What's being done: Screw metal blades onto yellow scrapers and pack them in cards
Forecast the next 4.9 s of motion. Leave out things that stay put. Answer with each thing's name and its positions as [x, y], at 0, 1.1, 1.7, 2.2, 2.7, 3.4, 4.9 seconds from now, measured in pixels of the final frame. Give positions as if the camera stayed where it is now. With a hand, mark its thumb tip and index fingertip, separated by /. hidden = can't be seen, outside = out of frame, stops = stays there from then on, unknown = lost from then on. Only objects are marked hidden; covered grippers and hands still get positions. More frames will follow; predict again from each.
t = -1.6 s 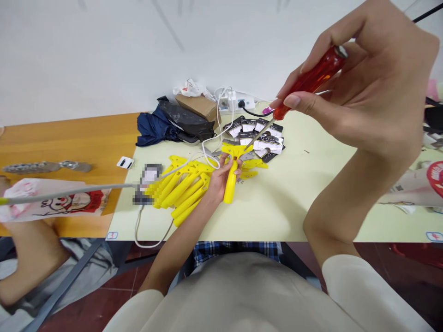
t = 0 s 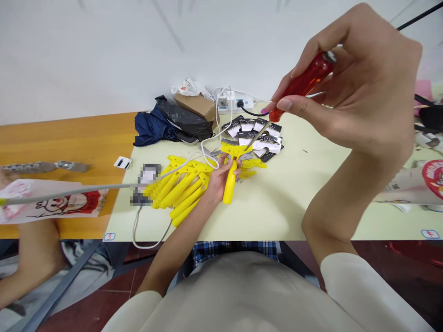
red-handled screwdriver: hidden [284, 98] [287, 99] [285, 97] [285, 96] [269, 106] [266, 111]

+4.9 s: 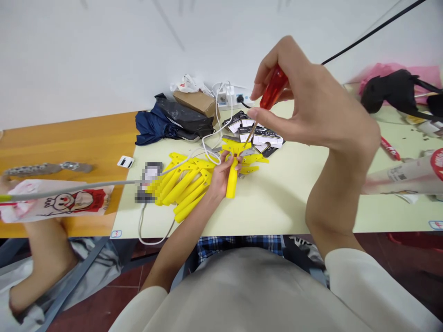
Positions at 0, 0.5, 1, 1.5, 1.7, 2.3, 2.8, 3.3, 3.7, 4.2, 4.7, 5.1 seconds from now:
red-handled screwdriver: [267, 101] [259, 107] [270, 102] [275, 105] [270, 107] [271, 98] [265, 103] [264, 102] [265, 101] [261, 105] [362, 55] [283, 132]
yellow scraper: [233, 170] [235, 171] [233, 170] [232, 169] [232, 169] [231, 169] [232, 169] [231, 168] [232, 168] [233, 169] [234, 167] [244, 161]
left hand: [235, 158]/[228, 153] [238, 159]/[230, 153] [237, 158]/[229, 153] [234, 157]/[227, 152] [233, 157]/[227, 150] [232, 156]/[226, 150] [233, 154]/[225, 150] [233, 155]/[226, 151] [234, 155]/[226, 151] [237, 156]/[228, 152] [238, 157]/[230, 150] [247, 162]/[235, 144]
right hand: [256, 122]/[258, 94] [255, 125]/[244, 99] [259, 119]/[265, 95] [261, 116]/[272, 100] [260, 126]/[263, 99] [251, 111]/[277, 91] [246, 116]/[264, 96] [253, 119]/[254, 91] [257, 117]/[254, 91] [245, 125]/[248, 104] [320, 76]/[319, 43] [271, 142]/[274, 132]

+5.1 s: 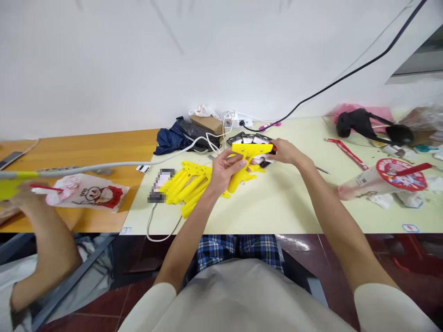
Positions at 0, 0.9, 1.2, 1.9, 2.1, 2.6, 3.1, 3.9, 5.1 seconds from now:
red-handled screwdriver: [275, 148] [266, 153] [261, 143] [261, 139] [263, 135] [269, 128] [269, 132] [305, 109] [303, 104]
yellow scraper: [244, 162] [225, 105] [232, 108] [220, 107] [221, 106] [241, 121] [241, 139] [230, 101] [271, 198]
black and white packaging card: [262, 159] [244, 161] [239, 150] [234, 133] [233, 127] [238, 108] [238, 129] [263, 117] [274, 178]
left hand: [246, 161]/[238, 151] [223, 98]/[212, 97] [232, 106]/[216, 81] [215, 94]/[205, 91] [218, 95]/[208, 98] [239, 116]/[235, 114] [247, 131]/[245, 131] [245, 118]/[244, 111] [270, 178]/[264, 169]
right hand: [266, 156]/[268, 149] [264, 160]/[268, 161] [254, 150]/[264, 150] [256, 142]/[262, 144] [259, 138]/[265, 139] [264, 126]/[256, 126] [259, 135]/[261, 136] [280, 119]/[279, 86] [282, 107]/[288, 111]

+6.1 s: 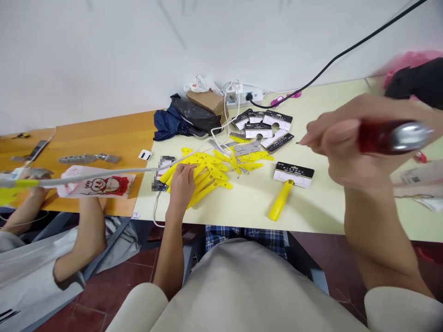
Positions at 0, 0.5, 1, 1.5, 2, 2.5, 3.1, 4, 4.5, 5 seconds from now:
red-handled screwdriver: [377, 136] [266, 153] [256, 147] [270, 123] [261, 125] [255, 138] [252, 142] [272, 125] [257, 142] [252, 141]
yellow scraper: hidden [204, 189] [224, 176] [241, 167] [239, 167] [238, 169] [238, 169] [233, 166] [231, 166] [229, 165]
metal scraper blade: hidden hidden hidden [250, 138] [241, 139] [239, 141] [238, 141] [244, 145] [246, 147] [242, 148]
left hand: [194, 170]/[197, 167] [190, 173]/[187, 165] [230, 184]/[227, 166] [248, 151]/[246, 153] [242, 151]/[241, 154] [244, 152]/[245, 151] [245, 152]/[248, 154] [235, 150]/[236, 148] [232, 145]/[232, 151] [230, 143]/[230, 149]
right hand: [308, 122]/[306, 137] [262, 158]/[261, 157] [254, 156]/[255, 153] [263, 134]/[271, 129] [247, 137]/[261, 133] [255, 145]/[262, 142] [250, 147]/[258, 147] [266, 133]/[275, 131] [257, 152]/[257, 149] [251, 145]/[249, 144]

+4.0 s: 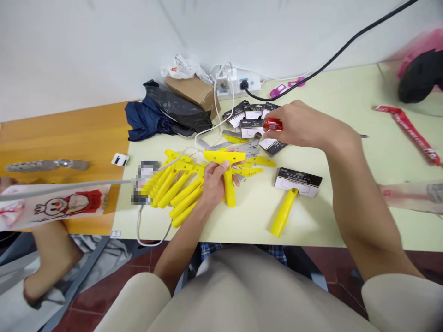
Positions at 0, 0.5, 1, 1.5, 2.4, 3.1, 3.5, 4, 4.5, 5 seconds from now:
red-handled screwdriver: [276, 125] [256, 144] [249, 141] [254, 135] [255, 130] [251, 139] [252, 141] stops
metal scraper blade: [240, 149] [243, 150] [238, 150] [233, 135] [233, 138] [232, 150] stops
left hand: [231, 160]/[231, 154] [227, 153]/[227, 157] [224, 150]/[224, 155] [230, 152]/[226, 162] [232, 156]/[231, 162] [242, 164]/[243, 166] [241, 163]/[241, 166] [241, 163]/[237, 169] [242, 164]/[243, 165] [244, 165]/[245, 166]
right hand: [267, 134]/[280, 134] [255, 155]/[256, 152] [248, 147]/[245, 145] [247, 142]/[251, 143] [244, 144]/[256, 142] [238, 154]/[249, 153] [239, 156]/[253, 153] [243, 158]/[256, 153] [240, 158]/[252, 154] [242, 158]/[260, 151]

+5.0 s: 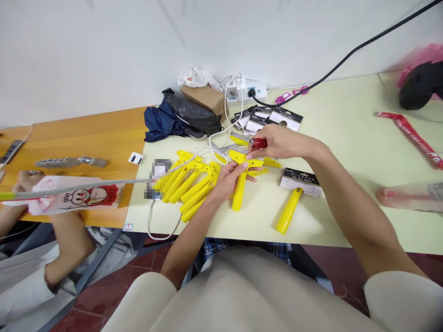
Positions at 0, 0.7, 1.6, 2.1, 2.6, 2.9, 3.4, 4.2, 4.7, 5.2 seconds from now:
red-handled screwdriver: [260, 143] [267, 133] [252, 165] [255, 162] [247, 159] stops
yellow scraper: [241, 179] [232, 172] [229, 169] [229, 170] [228, 169] [228, 170] stops
metal scraper blade: [240, 151] [238, 139] hidden hidden hidden hidden hidden hidden hidden hidden
left hand: [252, 162]/[252, 165] [234, 152]/[233, 154] [229, 148]/[229, 152] [229, 149]/[227, 151] [227, 147]/[226, 150] [228, 148]/[226, 149] [231, 148]/[229, 150] [231, 148]/[229, 152] [232, 149]/[231, 152] [234, 149]/[232, 155]
right hand: [250, 157]/[267, 151] [253, 139]/[263, 141] [255, 173]/[260, 169] [259, 169]/[261, 167] [245, 164]/[242, 164] [247, 164]/[246, 165] [251, 165]/[253, 166] [249, 164]/[253, 165] [249, 163]/[251, 164] [248, 160]/[251, 165]

